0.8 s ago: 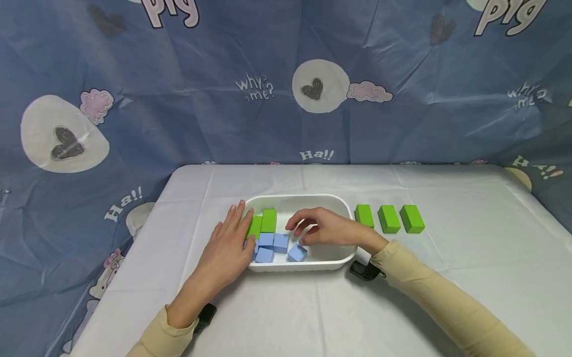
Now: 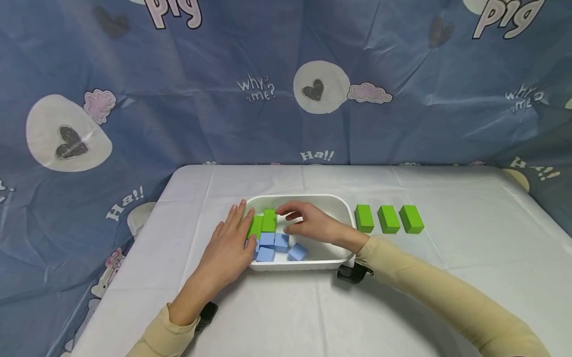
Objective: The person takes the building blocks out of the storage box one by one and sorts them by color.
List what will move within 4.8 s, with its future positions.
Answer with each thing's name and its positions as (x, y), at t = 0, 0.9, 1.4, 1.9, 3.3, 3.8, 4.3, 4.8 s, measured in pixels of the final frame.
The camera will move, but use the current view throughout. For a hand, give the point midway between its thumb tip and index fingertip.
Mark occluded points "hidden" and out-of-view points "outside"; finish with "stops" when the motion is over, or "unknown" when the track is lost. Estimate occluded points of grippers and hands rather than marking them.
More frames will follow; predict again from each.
green rectangular block: (269, 220) (270, 222) (276, 225) (280, 227) (287, 222) (311, 212) (340, 203) (373, 197)
right hand: (275, 221) (271, 223) (277, 224) (277, 228) (287, 224) (310, 215) (339, 206) (373, 201)

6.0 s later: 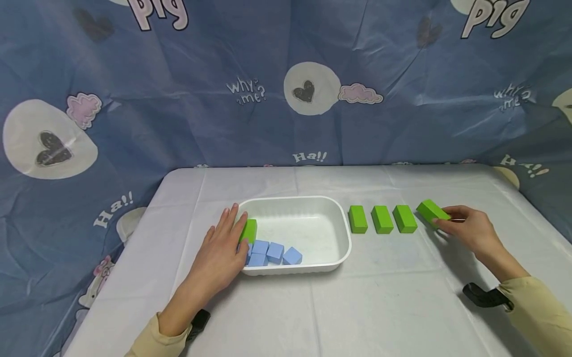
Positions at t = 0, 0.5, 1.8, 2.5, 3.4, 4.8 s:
right hand: (431, 215) (427, 219) (418, 204) (362, 202) (286, 224) (251, 225)

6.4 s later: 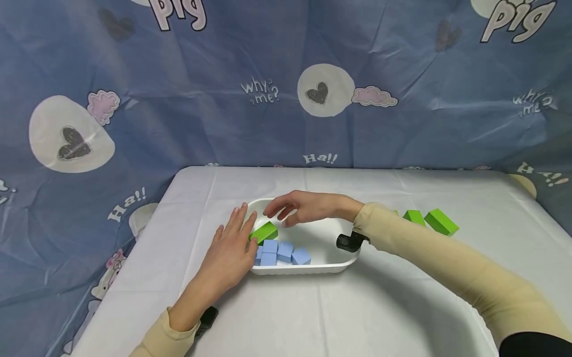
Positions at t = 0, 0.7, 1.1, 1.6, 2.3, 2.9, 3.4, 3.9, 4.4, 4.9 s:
green rectangular block: (265, 233) (264, 233) (265, 231) (272, 222) (294, 210) (328, 201) (366, 192) (402, 185) (444, 193) (470, 203)
right hand: (269, 221) (266, 231) (268, 229) (274, 219) (298, 208) (333, 201) (370, 195) (405, 192) (444, 200) (467, 211)

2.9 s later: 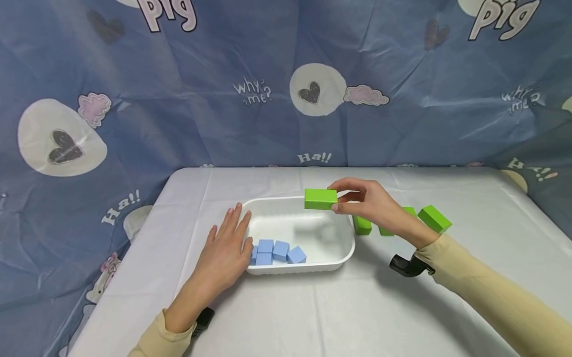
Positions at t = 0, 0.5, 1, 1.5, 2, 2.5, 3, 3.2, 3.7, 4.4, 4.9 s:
green rectangular block: (321, 199) (358, 190) (393, 183) (435, 189) (460, 199) (459, 214) stops
right hand: (326, 200) (363, 193) (397, 190) (435, 197) (459, 207) (460, 218) (457, 224) (458, 223) (455, 205) (401, 205) (355, 214)

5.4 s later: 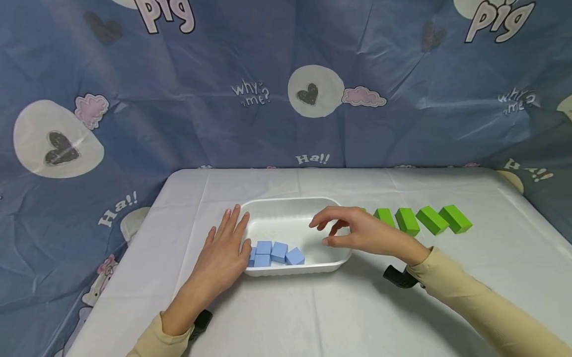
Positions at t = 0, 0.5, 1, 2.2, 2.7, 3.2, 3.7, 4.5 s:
light blue cube: (295, 257) (295, 257) (295, 257) (302, 232) (330, 229) (360, 236) (372, 257) (370, 263)
right hand: (312, 236) (294, 256) (291, 259) (297, 232) (326, 230) (356, 236) (367, 258) (368, 250)

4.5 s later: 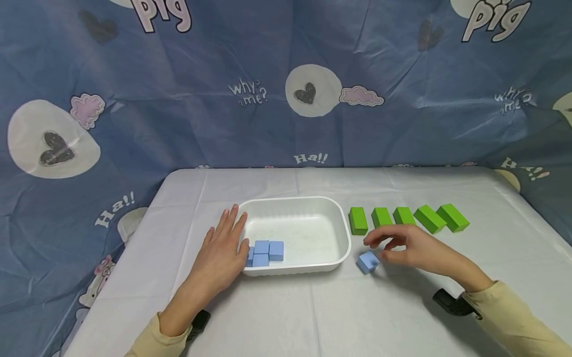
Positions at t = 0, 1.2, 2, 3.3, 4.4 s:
light blue cube: (276, 251) (276, 251) (275, 250) (287, 231) (355, 224)
right hand: (366, 249) (288, 246) (268, 252) (281, 231) (352, 226)

